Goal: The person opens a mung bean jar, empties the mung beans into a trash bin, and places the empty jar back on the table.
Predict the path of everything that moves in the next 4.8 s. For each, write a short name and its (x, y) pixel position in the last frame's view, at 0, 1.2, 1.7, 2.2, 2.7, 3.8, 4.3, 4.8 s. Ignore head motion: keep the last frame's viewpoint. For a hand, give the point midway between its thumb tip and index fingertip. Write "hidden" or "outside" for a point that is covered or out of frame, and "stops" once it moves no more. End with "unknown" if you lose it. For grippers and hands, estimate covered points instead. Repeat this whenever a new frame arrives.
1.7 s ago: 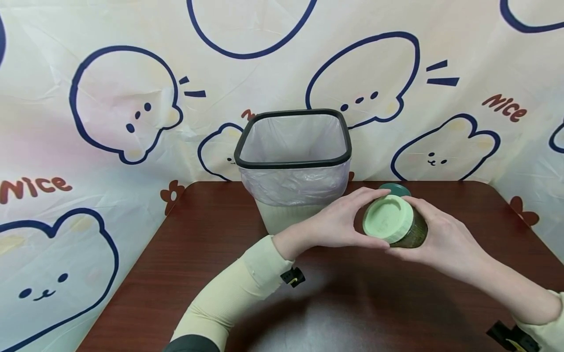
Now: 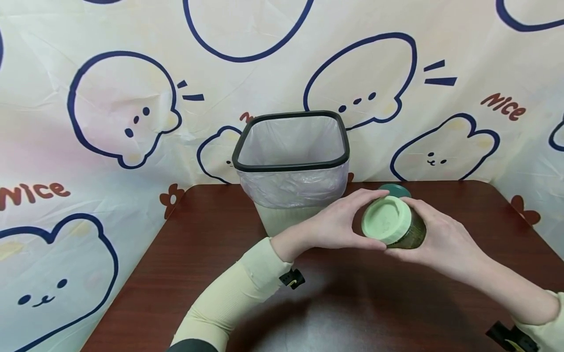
light green jar lid: (386, 220) (386, 220) (385, 219) (383, 214) (383, 215) (381, 217) (370, 215) (340, 230)
left hand: (382, 220) (383, 220) (383, 222) (381, 219) (380, 216) (383, 217) (371, 213) (342, 229)

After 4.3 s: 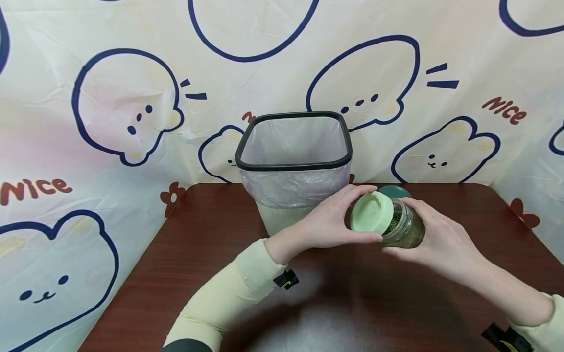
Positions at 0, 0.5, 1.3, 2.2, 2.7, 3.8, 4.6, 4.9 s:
light green jar lid: (372, 215) (341, 230) (311, 270) (297, 282) stops
left hand: (373, 213) (343, 229) (312, 271) (299, 283) (297, 284) (297, 250) (268, 142) (267, 134)

